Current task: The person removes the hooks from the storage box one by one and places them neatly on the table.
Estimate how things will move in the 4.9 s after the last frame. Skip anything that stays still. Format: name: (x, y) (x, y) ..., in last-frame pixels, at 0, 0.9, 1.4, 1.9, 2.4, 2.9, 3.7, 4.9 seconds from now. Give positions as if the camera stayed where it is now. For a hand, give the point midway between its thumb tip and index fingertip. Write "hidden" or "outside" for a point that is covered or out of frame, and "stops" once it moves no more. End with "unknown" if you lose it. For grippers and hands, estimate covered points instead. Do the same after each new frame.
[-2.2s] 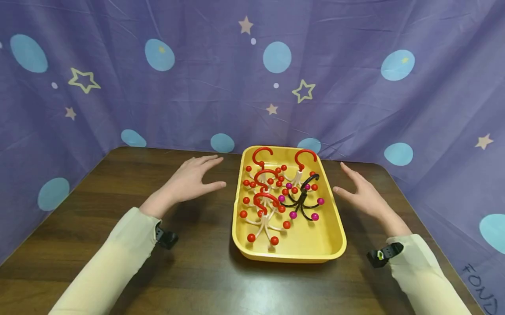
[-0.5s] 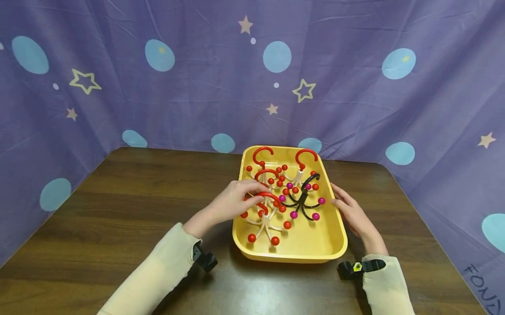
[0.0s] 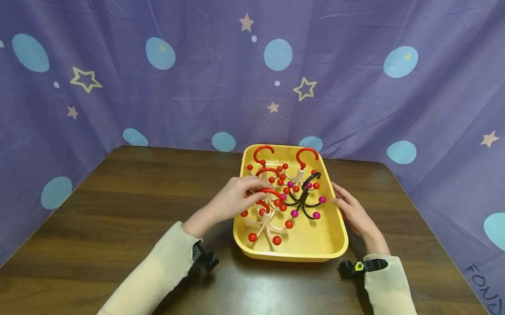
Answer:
white multi-prong hanger with red hook: (267, 217) (255, 202) (232, 185) (222, 174) (217, 167) (217, 163) (221, 164) (221, 166)
left hand: (265, 193) (249, 172) (227, 157) (214, 147) (208, 141) (207, 138) (212, 142) (228, 145)

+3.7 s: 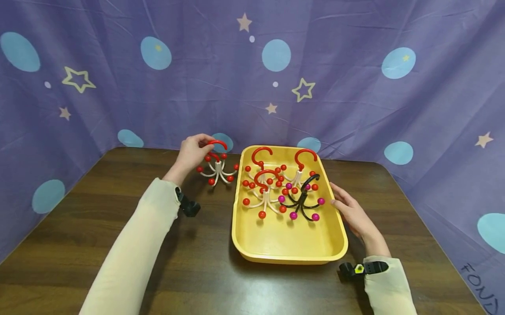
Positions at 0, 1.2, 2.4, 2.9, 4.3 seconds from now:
white multi-prong hanger with red hook: (266, 195) (266, 195) (266, 195) (267, 195) (258, 181)
left hand: (210, 144) (227, 146) (262, 174) (262, 173) (247, 154)

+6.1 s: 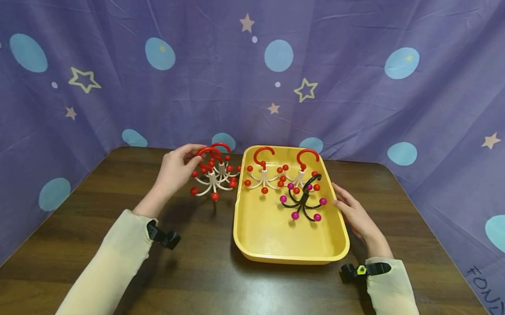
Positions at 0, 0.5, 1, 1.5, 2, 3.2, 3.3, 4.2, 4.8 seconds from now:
white multi-prong hanger with red hook: (212, 176) (212, 177) (215, 179) (213, 187) stops
left hand: (198, 151) (197, 153) (199, 155) (199, 163) (201, 167) (237, 161) (242, 161) (288, 177) (309, 182)

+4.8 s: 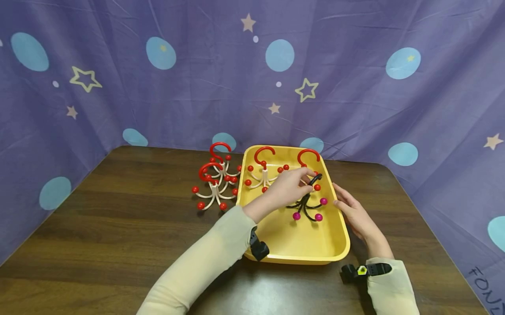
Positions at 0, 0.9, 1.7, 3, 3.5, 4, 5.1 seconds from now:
black multi-prong hanger with pink balls: (305, 198) (305, 199) (287, 192) (234, 188) (214, 196) (210, 203) (210, 211)
left hand: (309, 182) (305, 179) (284, 166) (222, 158) (199, 166) (195, 175) (195, 187)

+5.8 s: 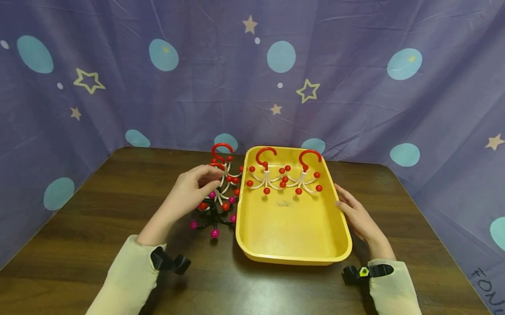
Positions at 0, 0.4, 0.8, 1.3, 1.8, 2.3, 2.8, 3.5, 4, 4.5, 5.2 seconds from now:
white multi-prong hanger with red hook: (267, 174) (267, 174) (267, 174) (267, 174) (267, 174) (266, 165) (258, 149) (226, 132) (196, 133) (185, 145) (193, 158)
left hand: (217, 178) (247, 162) (264, 151) (263, 147) (261, 150) (262, 140) (248, 121) (211, 98) (183, 98) (173, 115) (185, 132)

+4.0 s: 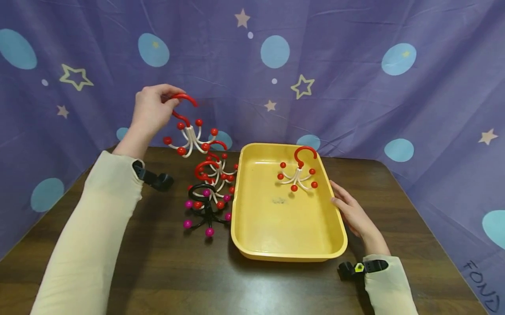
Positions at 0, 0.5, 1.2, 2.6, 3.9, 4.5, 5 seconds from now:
white multi-prong hanger with red hook: (189, 131) (178, 144) (187, 156) (190, 165) stops
left hand: (174, 95) (165, 112) (178, 130) (184, 132) (269, 137) (289, 147) (296, 150)

